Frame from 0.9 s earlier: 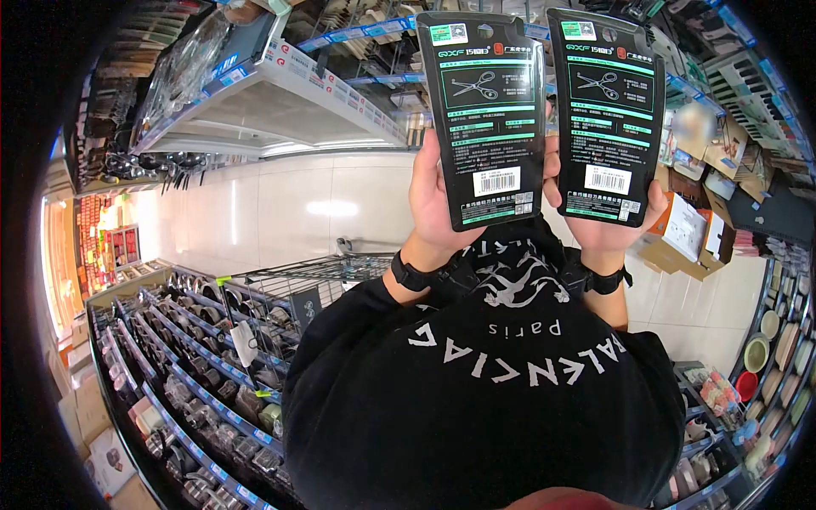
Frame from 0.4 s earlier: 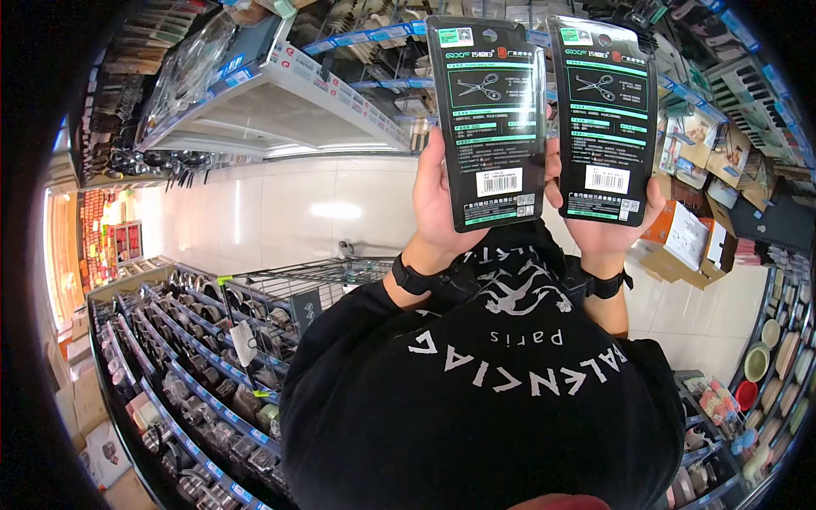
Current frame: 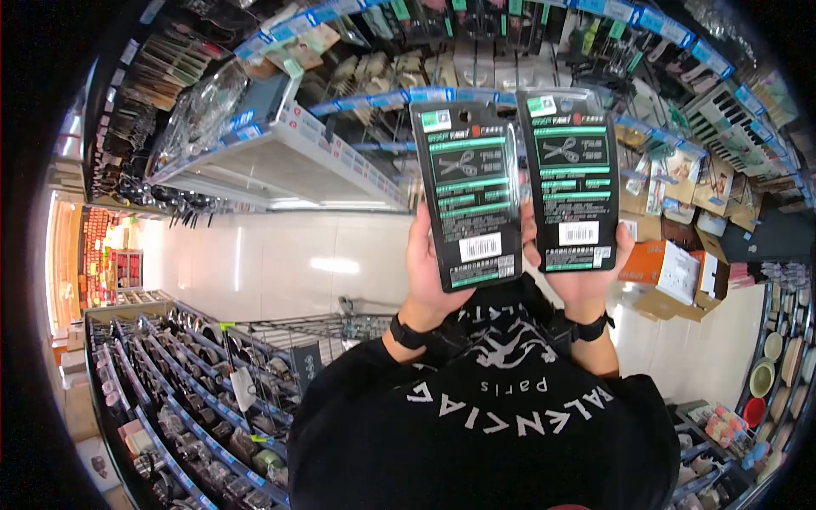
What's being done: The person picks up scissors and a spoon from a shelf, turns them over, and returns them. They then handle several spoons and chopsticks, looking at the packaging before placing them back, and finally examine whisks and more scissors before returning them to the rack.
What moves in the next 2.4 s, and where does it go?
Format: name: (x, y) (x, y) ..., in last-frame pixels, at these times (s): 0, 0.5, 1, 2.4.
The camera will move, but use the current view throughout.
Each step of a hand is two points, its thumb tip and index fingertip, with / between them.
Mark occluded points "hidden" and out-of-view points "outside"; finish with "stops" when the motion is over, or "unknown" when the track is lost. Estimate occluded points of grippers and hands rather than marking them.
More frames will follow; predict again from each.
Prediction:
scissors in black and green package: (469, 194) (466, 187) (448, 154) (435, 42)
scissors in black and green package: (571, 178) (565, 170) (557, 141) (504, 45)
left hand: (419, 203)/(487, 184) (410, 204)/(471, 182) (398, 165)/(472, 141) (421, 46)/(430, 45)
right hand: (626, 220)/(558, 180) (626, 200)/(549, 168) (625, 180)/(538, 139) (472, 62)/(534, 39)

